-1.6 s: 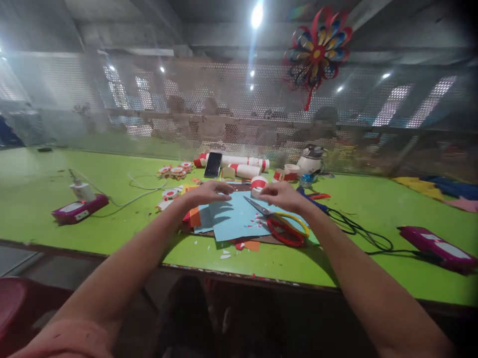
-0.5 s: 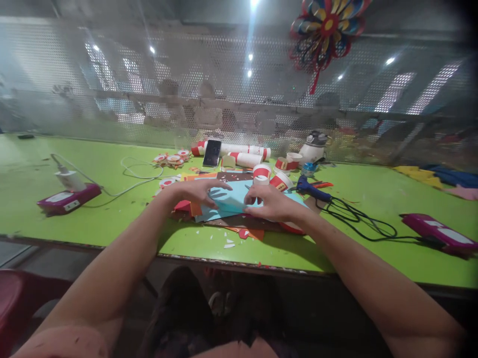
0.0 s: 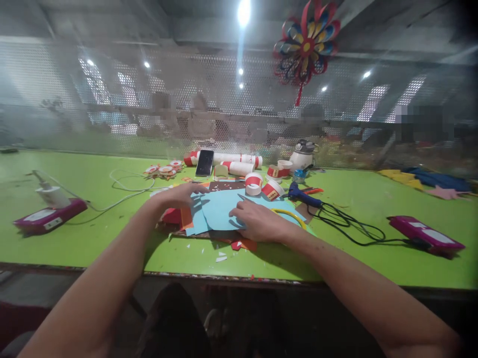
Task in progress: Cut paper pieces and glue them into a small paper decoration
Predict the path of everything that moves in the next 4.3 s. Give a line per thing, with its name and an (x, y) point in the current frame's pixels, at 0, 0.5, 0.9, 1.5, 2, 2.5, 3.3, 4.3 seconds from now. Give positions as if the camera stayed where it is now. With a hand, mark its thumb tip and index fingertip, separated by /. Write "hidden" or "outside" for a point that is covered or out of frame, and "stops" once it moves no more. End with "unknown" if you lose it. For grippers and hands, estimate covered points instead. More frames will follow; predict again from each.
light blue paper sheet with slit: (198, 218) (198, 218) (202, 201) (211, 199) (198, 201) (195, 210) (209, 199) (207, 198)
rectangular orange paper sheet: (187, 217) (187, 217) (187, 217) (187, 217) (187, 217) (187, 217) (194, 199) hidden
right hand: (241, 229)/(232, 219) (236, 224)/(236, 224) (230, 223)/(233, 219) (243, 211)/(248, 216) (246, 244)/(249, 249) (224, 236)/(228, 235) (228, 218)/(219, 208) (250, 192)/(247, 188)

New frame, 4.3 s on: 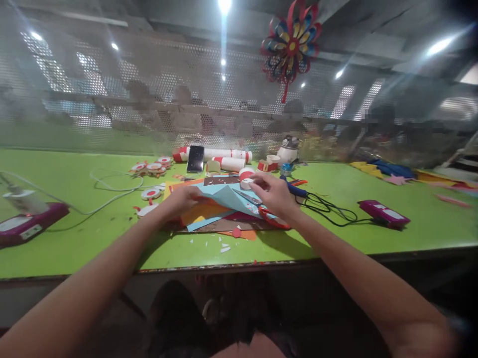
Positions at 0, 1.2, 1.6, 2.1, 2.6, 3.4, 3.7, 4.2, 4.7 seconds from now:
orange paper piece with ragged edge: (245, 235) (233, 246) (242, 272) (237, 272) (230, 235) (236, 207) (236, 206) (236, 210) (222, 186)
large light blue paper sheet: (233, 198) (230, 201) (238, 208) stops
light blue paper sheet with slit: (209, 193) (208, 199) (199, 217) stops
right hand: (250, 186)/(246, 181) (274, 263)/(281, 276) (306, 279)/(297, 292) (292, 232)/(287, 233) (266, 192)/(259, 183) (251, 183)/(256, 181) (256, 179)/(254, 178) (256, 180)/(257, 184) (247, 207)/(238, 188)

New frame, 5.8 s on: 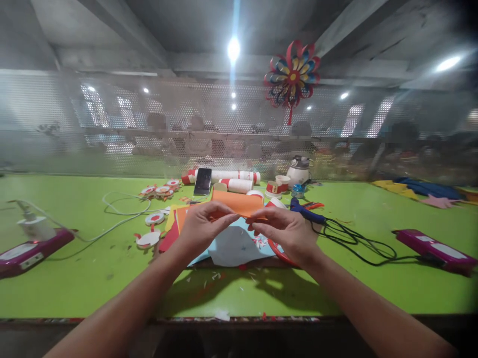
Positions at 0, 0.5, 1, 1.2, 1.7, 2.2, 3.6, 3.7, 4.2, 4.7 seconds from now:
orange paper piece with ragged edge: (238, 204) (241, 207) (244, 209) (244, 209) (243, 211) (242, 209) (245, 229) (251, 246) (246, 257) (244, 261)
left hand: (238, 218)/(234, 221) (242, 217)/(236, 223) (239, 213)/(233, 218) (238, 213)/(230, 217) (238, 213)/(228, 200) (239, 221)/(234, 209) (245, 236)/(241, 227) (248, 254)/(247, 246) (230, 296)/(230, 303) (233, 289)/(225, 303)
right hand: (255, 228)/(252, 220) (259, 216)/(261, 218) (261, 214)/(265, 218) (260, 213)/(265, 216) (260, 213)/(265, 215) (259, 213)/(265, 215) (259, 237)/(263, 232) (265, 254)/(268, 251) (276, 296)/(276, 301) (262, 287)/(270, 295)

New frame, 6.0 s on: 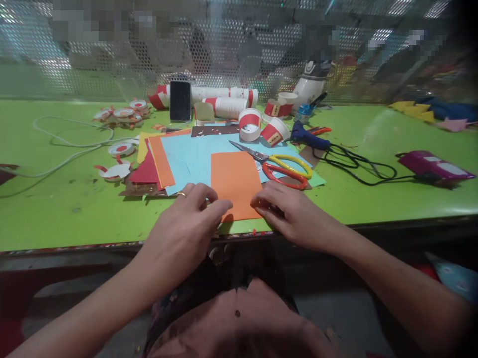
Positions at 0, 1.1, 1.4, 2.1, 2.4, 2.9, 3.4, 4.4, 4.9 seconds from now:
orange paper piece with ragged edge: (236, 185) (238, 186) (239, 187) (239, 187) (239, 187) (232, 191) (217, 202) (167, 165) (149, 95)
red and yellow scissors: (275, 165) (275, 165) (275, 165) (275, 165) (275, 165) (275, 165) (275, 165) (268, 164) (282, 151)
left hand: (215, 217)/(229, 209) (199, 236)/(229, 227) (189, 236)/(223, 227) (192, 237)/(220, 224) (188, 237)/(218, 226) (192, 240)/(214, 226) (223, 268)/(240, 252) (175, 175)/(179, 186) (155, 83)/(154, 89)
right hand: (261, 208)/(256, 210) (308, 226)/(270, 217) (302, 225)/(270, 214) (300, 237)/(268, 219) (276, 194)/(266, 187) (248, 207)/(243, 173) (246, 209)/(247, 172) (287, 175)/(267, 156) (282, 159)/(275, 152)

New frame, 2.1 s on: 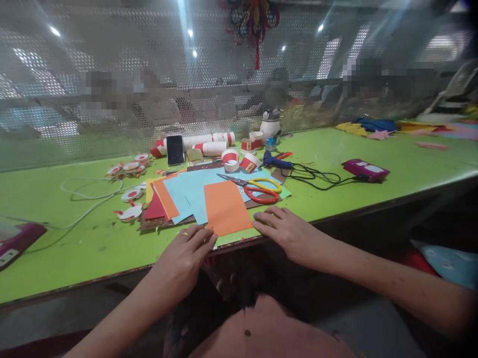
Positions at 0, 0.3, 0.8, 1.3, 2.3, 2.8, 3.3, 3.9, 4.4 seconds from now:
orange paper piece with ragged edge: (226, 208) (226, 208) (222, 210) (211, 216) (183, 198) (165, 162) (154, 133) (168, 138) (169, 143)
red and yellow scissors: (253, 187) (253, 187) (253, 187) (253, 187) (249, 187) (256, 176) (224, 177) stops
left hand: (197, 250)/(217, 237) (195, 251)/(216, 239) (198, 251)/(213, 239) (219, 254)/(230, 248) (185, 204)/(188, 210) (167, 153)/(166, 156) (167, 140)/(169, 145) (180, 145)/(185, 146) (181, 146)/(186, 149)
right hand: (276, 236)/(252, 227) (253, 207)/(247, 204) (236, 221)/(229, 197) (230, 218)/(228, 196) (263, 193)/(247, 181) (256, 182)/(251, 178) (228, 182)/(221, 172) (226, 177)/(221, 183) (229, 181)/(226, 183)

